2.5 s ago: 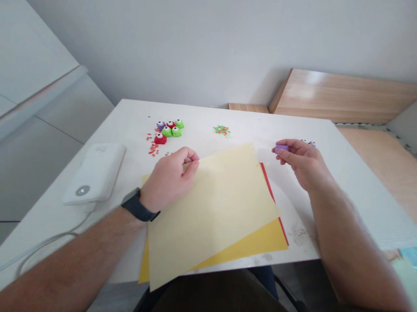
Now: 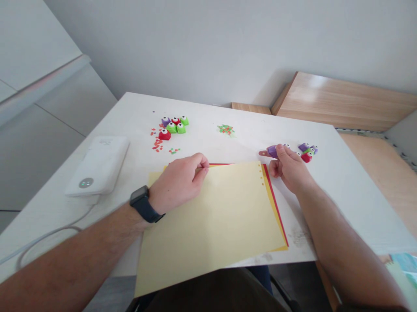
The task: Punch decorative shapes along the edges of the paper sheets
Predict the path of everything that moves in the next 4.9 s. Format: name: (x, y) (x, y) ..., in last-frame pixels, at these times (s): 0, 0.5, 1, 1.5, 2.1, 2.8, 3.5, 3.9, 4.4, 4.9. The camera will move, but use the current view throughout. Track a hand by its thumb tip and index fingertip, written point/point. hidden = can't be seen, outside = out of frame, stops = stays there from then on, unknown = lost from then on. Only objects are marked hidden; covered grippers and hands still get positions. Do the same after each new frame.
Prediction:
right hand: (276, 144)/(269, 153) (288, 138)/(273, 151) (278, 142)/(268, 152) (270, 148)/(264, 155) (274, 147)/(266, 153) (269, 146)/(264, 151) (272, 142)/(266, 146) (268, 147)/(268, 143) (266, 152)/(266, 147) (268, 151)/(268, 144)

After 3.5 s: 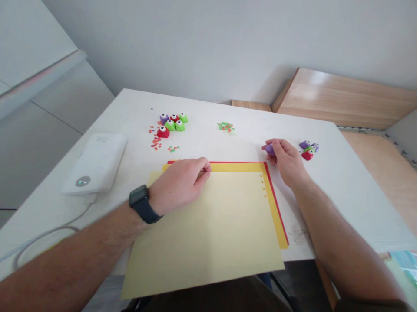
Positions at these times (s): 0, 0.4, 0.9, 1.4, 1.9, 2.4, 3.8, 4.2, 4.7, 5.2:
pale yellow paper sheet: (206, 227) (206, 227) (206, 227) (206, 228) (206, 227) (207, 227) (206, 227) (203, 234) (200, 247) (200, 237)
left hand: (208, 173)/(207, 176) (209, 173)/(207, 177) (209, 173)/(208, 177) (209, 173)/(207, 177) (209, 173)/(207, 177) (209, 173)/(207, 177) (209, 173)/(207, 176) (212, 178)/(210, 182) (212, 190)/(210, 195) (211, 183)/(205, 189)
right hand: (273, 140)/(267, 144) (269, 145)/(269, 141) (267, 150)/(267, 145) (269, 149)/(268, 142) (272, 149)/(271, 144) (275, 146)/(274, 145) (272, 141)/(270, 145) (278, 142)/(274, 144) (275, 144)/(272, 146) (280, 143)/(274, 146)

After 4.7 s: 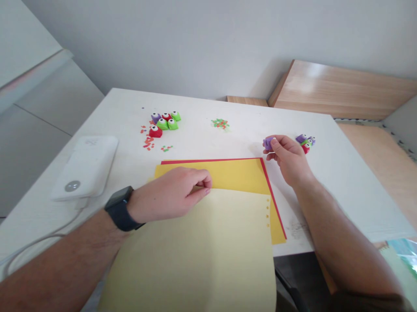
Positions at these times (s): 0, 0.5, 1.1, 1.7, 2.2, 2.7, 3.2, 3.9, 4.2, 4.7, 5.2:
pale yellow paper sheet: (197, 246) (197, 236) (199, 229) (206, 203) (204, 191) (194, 188) (204, 191) (207, 224) (207, 221) (205, 224) (204, 225)
purple craft punch: (268, 143) (270, 143) (269, 147) (280, 139) hidden hidden hidden (276, 142) (275, 142) (270, 142) (259, 148)
left hand: (208, 189)/(205, 194) (207, 181)/(201, 188) (205, 175)/(200, 181) (193, 157)/(190, 161) (184, 142)/(181, 148) (187, 143)/(184, 151) (195, 149)/(189, 155) (204, 164)/(199, 169) (206, 167)/(201, 171) stops
right hand: (270, 139)/(267, 142) (275, 138)/(269, 141) (275, 141)/(266, 146) (286, 134)/(282, 138) (290, 132)/(286, 138) (286, 134)/(284, 140) (287, 134)/(282, 141) (282, 136)/(277, 142) (280, 136)/(276, 141) (274, 139)/(269, 140) (264, 148)/(266, 144)

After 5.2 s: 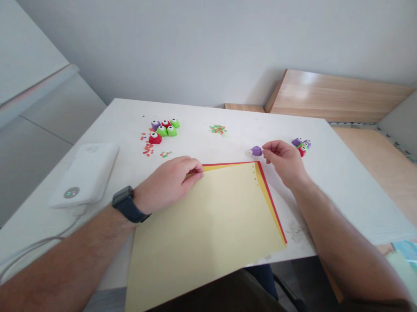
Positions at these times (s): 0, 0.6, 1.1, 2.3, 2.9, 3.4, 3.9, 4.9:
purple craft punch: (256, 152) (255, 151) (264, 147) (265, 148) (265, 149) (288, 148) stops
right hand: (260, 151)/(262, 148) (257, 154)/(255, 148) (264, 150)/(265, 145) (270, 144)/(266, 146) (270, 145)/(264, 148) (285, 149)/(290, 144) (275, 150)/(275, 145) (256, 151)/(254, 153)

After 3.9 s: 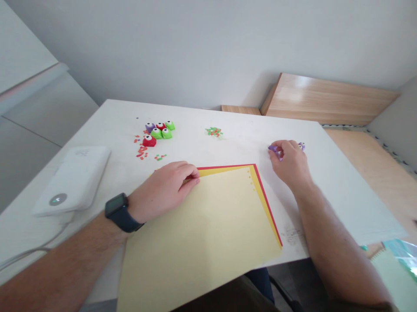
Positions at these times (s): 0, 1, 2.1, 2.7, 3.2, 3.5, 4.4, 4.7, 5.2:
right hand: (271, 153)/(271, 148) (253, 154)/(250, 156) (256, 155)/(254, 157) (253, 156)/(247, 152) (253, 156)/(249, 153) (252, 156)/(248, 152) (245, 157)/(242, 153) (242, 153)/(236, 148) (243, 148)/(238, 145)

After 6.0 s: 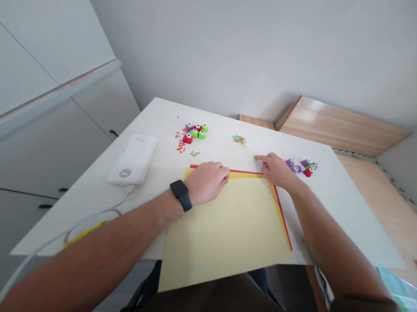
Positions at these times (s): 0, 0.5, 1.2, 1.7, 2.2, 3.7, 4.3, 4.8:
green craft punch: (202, 134) (202, 134) (202, 134) (202, 134) (202, 134) (215, 132) (280, 166) (276, 166)
right hand: (265, 165)/(255, 158) (262, 157)/(254, 150) (274, 168)/(265, 163) (286, 181)/(273, 178) (286, 183)/(275, 180) (217, 134)/(219, 131) (278, 164)/(277, 159) (273, 166)/(274, 159)

